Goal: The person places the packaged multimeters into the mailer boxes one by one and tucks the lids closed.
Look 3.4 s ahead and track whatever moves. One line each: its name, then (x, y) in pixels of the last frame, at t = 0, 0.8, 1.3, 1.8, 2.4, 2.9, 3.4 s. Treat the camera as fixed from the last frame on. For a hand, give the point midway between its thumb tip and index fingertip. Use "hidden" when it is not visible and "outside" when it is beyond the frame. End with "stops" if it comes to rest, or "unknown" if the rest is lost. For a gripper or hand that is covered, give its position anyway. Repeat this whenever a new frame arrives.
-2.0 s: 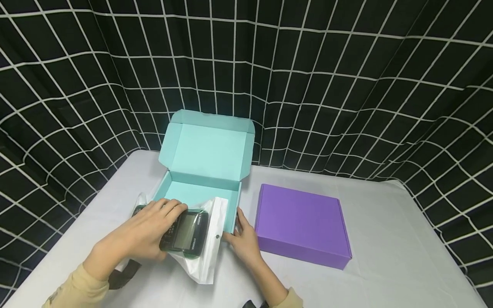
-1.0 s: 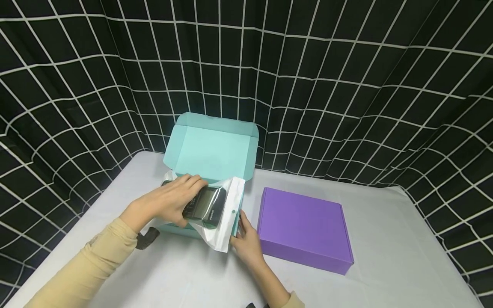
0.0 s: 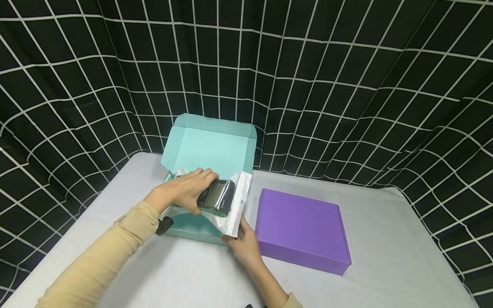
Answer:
multimeter in plastic pouch: (210, 197) (207, 200) (205, 203) (205, 208) (204, 208) (198, 210) (198, 210)
left hand: (213, 196) (210, 200) (208, 206) (207, 210) (207, 209) (167, 150) (162, 152)
right hand: (235, 224) (236, 225) (236, 225) (236, 225) (236, 224) (265, 179) (264, 169)

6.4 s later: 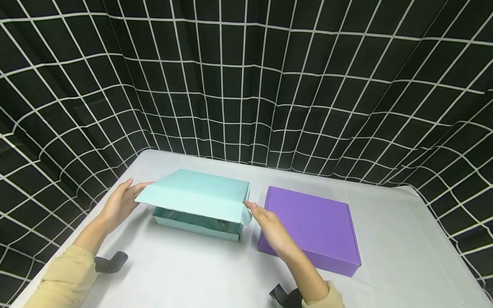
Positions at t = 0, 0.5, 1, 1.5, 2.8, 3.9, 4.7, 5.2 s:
left hand: (148, 182) (152, 192) (149, 201) (147, 211) (153, 222) (157, 219) (161, 220) (162, 219)
right hand: (253, 203) (251, 213) (248, 226) (241, 233) (240, 244) (242, 234) stops

